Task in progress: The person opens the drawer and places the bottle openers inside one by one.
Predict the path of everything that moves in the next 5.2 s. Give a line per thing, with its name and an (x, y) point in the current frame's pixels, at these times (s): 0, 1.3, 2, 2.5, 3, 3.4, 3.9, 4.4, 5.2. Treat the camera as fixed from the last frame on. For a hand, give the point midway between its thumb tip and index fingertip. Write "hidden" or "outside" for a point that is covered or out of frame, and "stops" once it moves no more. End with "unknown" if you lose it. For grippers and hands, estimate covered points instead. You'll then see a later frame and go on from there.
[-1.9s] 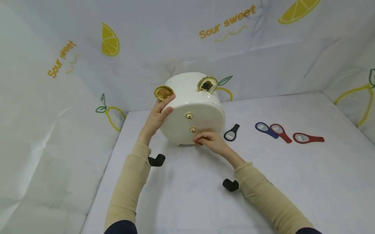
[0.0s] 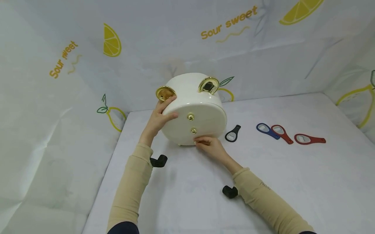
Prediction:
cream drawer with gold knob: (190, 141) (190, 140) (192, 142) (195, 147) (197, 152) stops
right hand: (200, 143) (199, 143) (200, 147) (201, 159) (203, 170) (203, 172) (203, 169) (223, 149) (241, 128)

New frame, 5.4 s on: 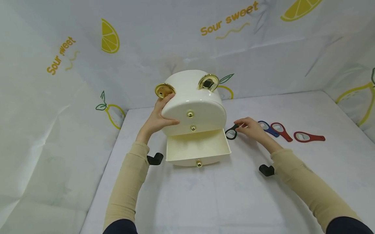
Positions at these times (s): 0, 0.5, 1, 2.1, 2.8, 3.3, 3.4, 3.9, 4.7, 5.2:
black bottle opener: (233, 132) (232, 131) (233, 132) (235, 130) (242, 130) (221, 139) (217, 141) (201, 144) (193, 149) (197, 153)
right hand: (241, 126) (242, 128) (242, 128) (249, 129) (259, 129) (238, 137) (232, 139) (213, 143) (208, 150) (207, 149)

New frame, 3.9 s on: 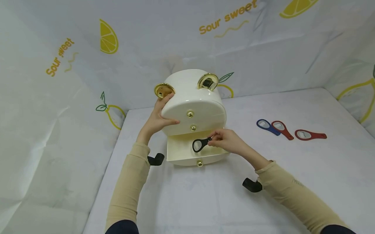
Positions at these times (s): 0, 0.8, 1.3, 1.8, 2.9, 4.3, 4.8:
black bottle opener: (201, 144) (194, 149) (198, 152) stops
right hand: (213, 142) (208, 149) (208, 148) (208, 145) (266, 124) (279, 134) (277, 135)

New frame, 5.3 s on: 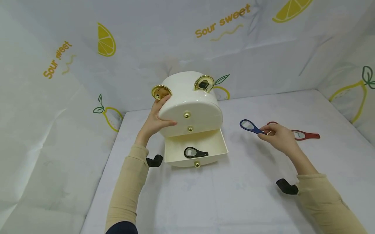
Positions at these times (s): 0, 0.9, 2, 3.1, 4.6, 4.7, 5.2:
blue bottle opener: (251, 127) (205, 141) (195, 146) stops
red bottle opener: (272, 124) (272, 124) (272, 124) (272, 124) (276, 129) (276, 130) (268, 127)
right hand: (265, 135) (219, 146) (207, 149) (225, 137) (289, 138) (289, 137) (284, 134)

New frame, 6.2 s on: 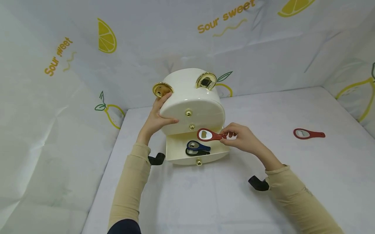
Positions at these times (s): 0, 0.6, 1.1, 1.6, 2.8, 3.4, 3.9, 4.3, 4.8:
red bottle opener: (210, 136) (196, 141) (192, 147) (191, 148) (195, 152) stops
red bottle opener: (308, 134) (308, 134) (308, 134) (308, 134) (308, 134) (308, 134) (303, 133) (301, 133) (299, 133)
right hand: (226, 139) (210, 144) (204, 146) (203, 144) (225, 137) (293, 126) unknown

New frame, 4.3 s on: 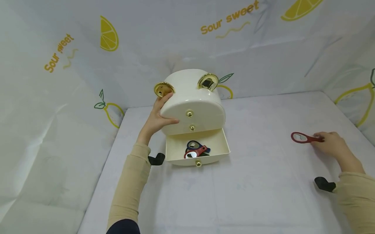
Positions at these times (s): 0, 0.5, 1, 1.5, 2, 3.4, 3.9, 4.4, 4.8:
red bottle opener: (303, 136) (301, 136) (293, 129) (262, 130) (225, 137) (195, 147) stops

